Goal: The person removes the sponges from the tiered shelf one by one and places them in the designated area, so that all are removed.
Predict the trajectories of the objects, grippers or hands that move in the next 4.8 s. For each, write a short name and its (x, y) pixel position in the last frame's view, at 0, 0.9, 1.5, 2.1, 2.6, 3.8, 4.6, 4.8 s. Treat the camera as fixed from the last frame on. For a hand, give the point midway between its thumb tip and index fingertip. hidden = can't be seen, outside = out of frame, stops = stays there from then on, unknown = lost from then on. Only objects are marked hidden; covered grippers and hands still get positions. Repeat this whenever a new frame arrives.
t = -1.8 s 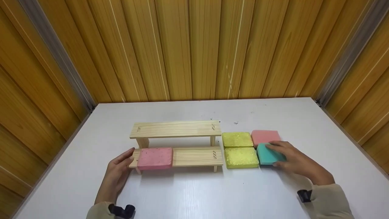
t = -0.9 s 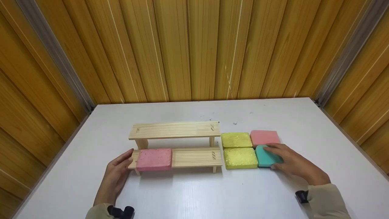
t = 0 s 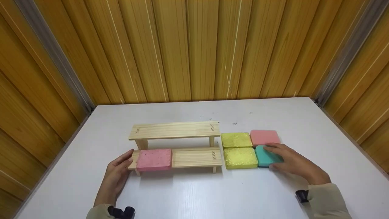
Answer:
right hand: (271, 158) (265, 151) (250, 149) (234, 149) (221, 151) (181, 155) (164, 161) (162, 162)

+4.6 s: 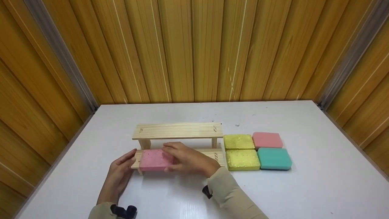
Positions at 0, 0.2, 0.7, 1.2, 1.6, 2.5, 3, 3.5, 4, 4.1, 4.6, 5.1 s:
bright pink porous sponge: (157, 159) (157, 159) (157, 160) (157, 160) (157, 161) (162, 162) (165, 164) (169, 167) (171, 170) (171, 171) (176, 172) (183, 172)
right hand: (167, 161) (164, 162) (163, 164) (164, 163) (165, 163) (170, 165) (172, 168) (177, 170) (180, 172) (180, 172) (185, 173) (192, 173)

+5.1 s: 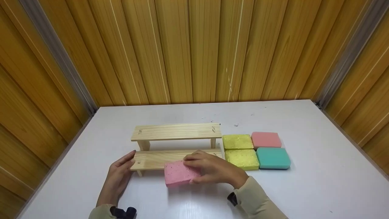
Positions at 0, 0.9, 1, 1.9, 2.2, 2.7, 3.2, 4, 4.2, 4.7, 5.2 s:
bright pink porous sponge: (182, 173) (200, 171) (203, 171) (217, 171) (221, 172) (228, 173) (234, 173) (242, 174) (245, 175) (247, 177) (247, 178)
right hand: (191, 174) (207, 173) (210, 172) (223, 174) (227, 174) (235, 175) (240, 175) (248, 177) (250, 177) (252, 179) (252, 181)

